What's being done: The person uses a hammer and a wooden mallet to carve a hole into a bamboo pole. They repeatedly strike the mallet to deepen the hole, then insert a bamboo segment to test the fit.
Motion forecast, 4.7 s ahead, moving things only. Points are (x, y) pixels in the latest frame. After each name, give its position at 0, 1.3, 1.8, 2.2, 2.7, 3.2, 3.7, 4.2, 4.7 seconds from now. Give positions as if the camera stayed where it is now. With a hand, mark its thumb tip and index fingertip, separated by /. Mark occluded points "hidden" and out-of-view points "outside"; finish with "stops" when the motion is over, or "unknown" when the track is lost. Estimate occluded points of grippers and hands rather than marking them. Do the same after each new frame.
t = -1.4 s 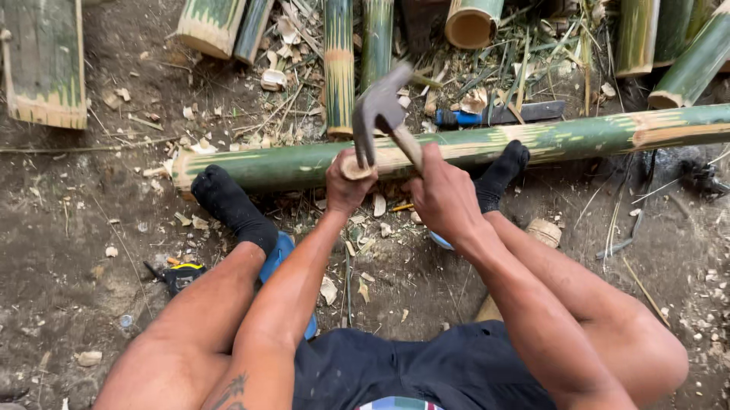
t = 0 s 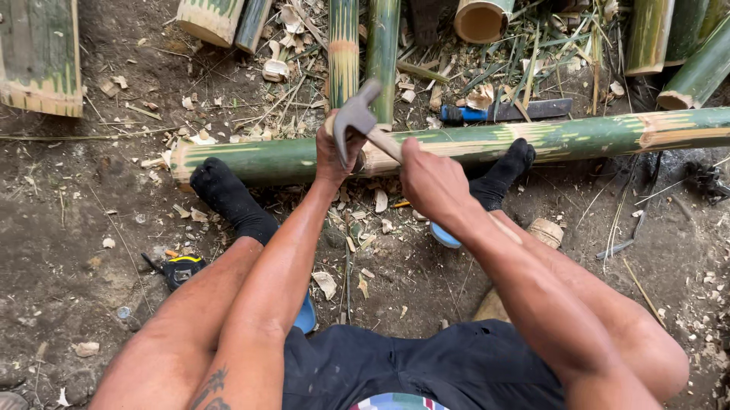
claw hammer with wooden handle: (376, 134) (398, 146) (395, 168) (400, 180) (425, 199) (432, 210) (397, 215) (388, 214) (410, 222)
wooden-handled chisel: (339, 132) (337, 163) (343, 175) (327, 164) (300, 117) (367, 194) (366, 185) (360, 187) (367, 185)
left hand: (369, 128)/(358, 116) (370, 171)/(361, 152) (364, 171)/(356, 160) (353, 157)/(343, 149) (331, 116)/(289, 100) (380, 213)/(390, 193) (388, 198)/(382, 179) (382, 199)/(375, 181) (382, 189)/(387, 177)
right hand: (408, 164)/(416, 155) (414, 193)/(426, 179) (409, 204)/(416, 194) (411, 219)/(418, 207) (422, 215)/(433, 209) (423, 226)/(435, 230) (409, 236)/(408, 235) (395, 235)/(403, 231) (409, 229)/(414, 228)

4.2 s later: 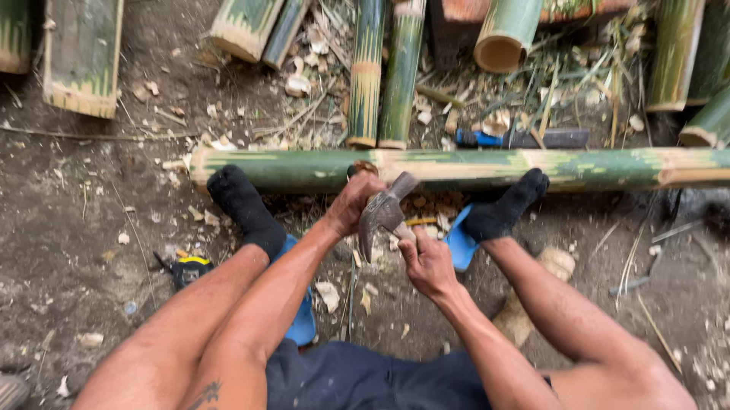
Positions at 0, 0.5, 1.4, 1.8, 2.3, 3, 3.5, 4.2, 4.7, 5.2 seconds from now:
claw hammer with wooden handle: (396, 224) (417, 233) (383, 239) (380, 220) (410, 187) (433, 225) (388, 272) (387, 271) (396, 198) (372, 249)
wooden-handled chisel: (371, 196) (378, 195) (356, 199) (356, 187) (381, 187) (393, 178) (370, 209) (371, 208) (364, 184) (365, 189)
left hand: (391, 209)/(385, 191) (392, 200)/(398, 188) (364, 211)/(374, 195) (364, 200)/(371, 177) (401, 197)/(395, 173) (397, 186)/(409, 168) (365, 220)/(379, 218) (366, 216)/(383, 198) (370, 197)/(388, 175) (365, 196)/(382, 178)
right hand: (401, 245)/(410, 242) (415, 240)/(420, 240) (385, 255)/(406, 257) (383, 239)/(401, 238) (411, 205)/(416, 211) (430, 241)/(447, 245) (391, 286)/(417, 279) (386, 279)/(413, 267) (397, 220)/(423, 221) (386, 259)/(405, 243)

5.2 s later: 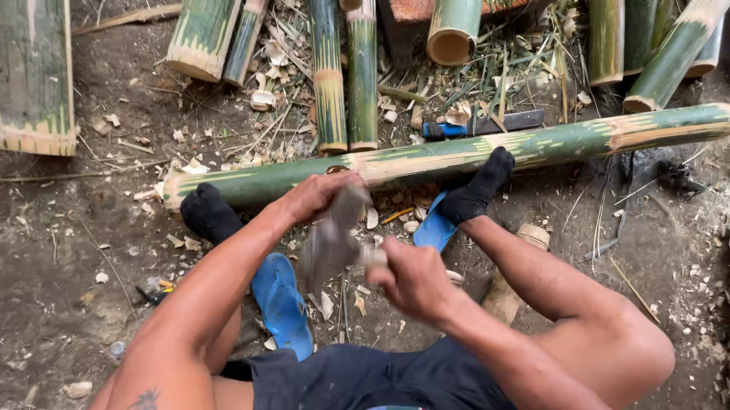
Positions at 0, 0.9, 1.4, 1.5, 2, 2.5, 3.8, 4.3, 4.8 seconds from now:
claw hammer with wooden handle: (359, 253) (376, 242) (394, 258) (388, 269) (384, 276) (374, 260) (380, 283) (381, 293) (398, 305)
wooden-handled chisel: (346, 196) (335, 213) (325, 159) (311, 154) (353, 215) (353, 209) (345, 219) (353, 218) (359, 213)
left hand: (347, 202)/(360, 184) (320, 221)/(346, 208) (338, 193)/(345, 164) (331, 178)/(331, 150) (346, 218)/(362, 213) (349, 215)/(364, 200) (340, 224)/(357, 218) (341, 223)/(362, 217) (355, 220)/(367, 201)
right hand: (375, 260)/(390, 243) (388, 259)/(408, 259) (395, 276)/(415, 273) (390, 280)/(412, 277) (387, 289)/(413, 283) (380, 278)/(407, 272) (384, 295)/(413, 290) (387, 305)/(413, 294) (395, 288)/(407, 283)

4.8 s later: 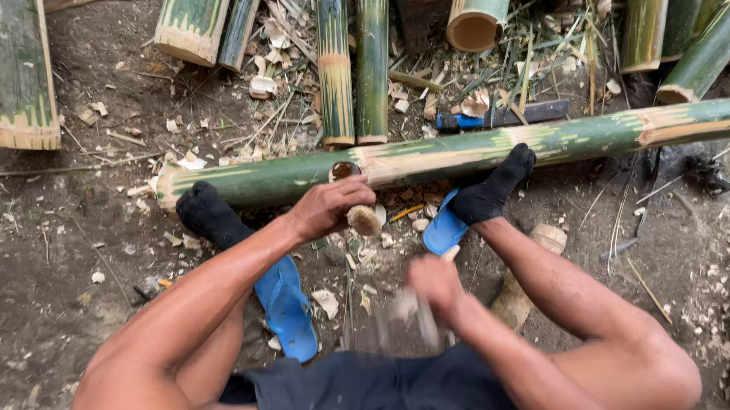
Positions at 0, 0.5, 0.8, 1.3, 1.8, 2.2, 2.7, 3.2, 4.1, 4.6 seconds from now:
claw hammer with wooden handle: (399, 310) (382, 278) (404, 277) (415, 284) (405, 241) (417, 274) (388, 252) (382, 272) (351, 265) (340, 292)
wooden-handled chisel: (359, 210) (357, 213) (381, 210) (377, 210) (371, 201) (372, 205) (356, 204) (336, 224) (328, 208) (324, 205)
left hand: (355, 217)/(368, 198) (365, 229)/(376, 224) (390, 232)/(406, 226) (382, 221)/(399, 217) (379, 212)/(395, 206) (379, 217)/(386, 198) (359, 215)/(368, 208) (337, 236)/(351, 222) (330, 218)/(343, 205) (324, 215)/(339, 199)
right hand: (396, 293)/(409, 285) (385, 289)/(410, 282) (403, 289)/(434, 285) (408, 291)/(437, 283) (409, 257)/(426, 256) (406, 258)/(419, 258) (394, 264)/(415, 262) (386, 284)/(410, 278) (360, 278)/(390, 267) (346, 292)/(375, 267)

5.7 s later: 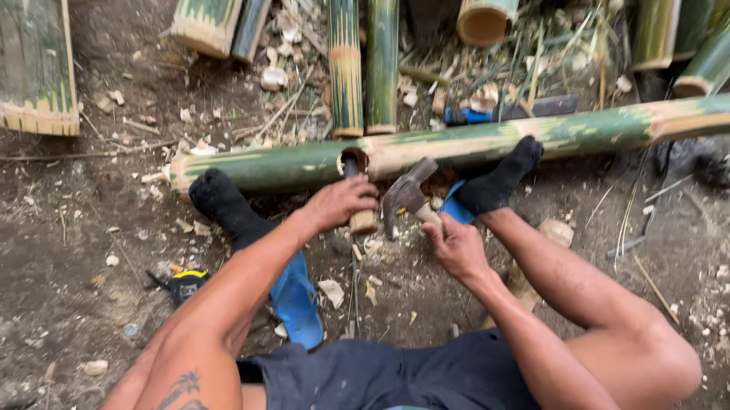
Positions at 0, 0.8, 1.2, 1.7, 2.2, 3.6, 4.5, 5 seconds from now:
claw hammer with wooden handle: (420, 208) (384, 170) (409, 181) (402, 206) (409, 175) (387, 170) (432, 162) (395, 175)
wooden-handled chisel: (359, 202) (354, 153) (354, 185) (349, 177) (354, 176) (349, 144) (361, 150) (355, 161)
left hand: (357, 219)/(374, 215) (367, 164)/(374, 156) (359, 180)/(369, 178) (351, 184)/(360, 164) (355, 169)/(362, 168) (377, 145)/(363, 135) (380, 145)/(370, 134) (392, 178)/(385, 153)
right hand: (421, 231)/(432, 233) (390, 191)/(402, 197) (411, 196)/(424, 203) (396, 203)/(406, 205) (411, 195)/(416, 198) (394, 189)/(413, 184) (435, 191)/(449, 195) (396, 193)/(412, 191)

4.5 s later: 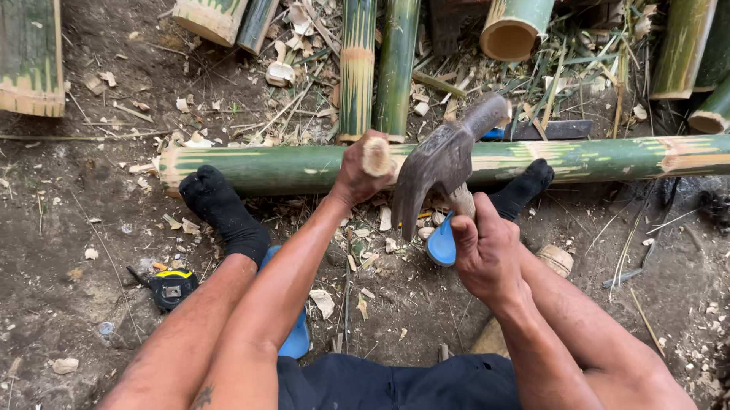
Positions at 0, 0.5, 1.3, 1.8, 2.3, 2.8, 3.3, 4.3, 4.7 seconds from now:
claw hammer with wooden handle: (453, 188) (412, 195) (445, 189) (441, 183) (395, 245) (391, 242) (398, 240) (461, 220) (475, 222)
wooden-handled chisel: (374, 159) (366, 169) (375, 167) (374, 150) (376, 204) (350, 217) (345, 221) stops
narrow green bamboo segment: (358, 57) (358, 57) (358, 57) (358, 57) (358, 57) (358, 57) (359, 51) (395, 121) (381, 119)
left hand: (394, 156)/(385, 144) (403, 191)/(399, 165) (396, 161)/(384, 147) (386, 164)/(385, 140) (392, 217)/(370, 187) (371, 203)/(363, 190) (369, 124)/(327, 95) (433, 180)/(389, 109) (394, 179)/(371, 108)
right hand: (455, 220)/(467, 222) (412, 215)/(427, 212) (445, 218)/(454, 217) (437, 205)/(441, 220) (406, 253)/(417, 252) (396, 251)/(405, 249) (401, 254)/(411, 245) (454, 242)/(457, 247) (466, 242)/(468, 250)

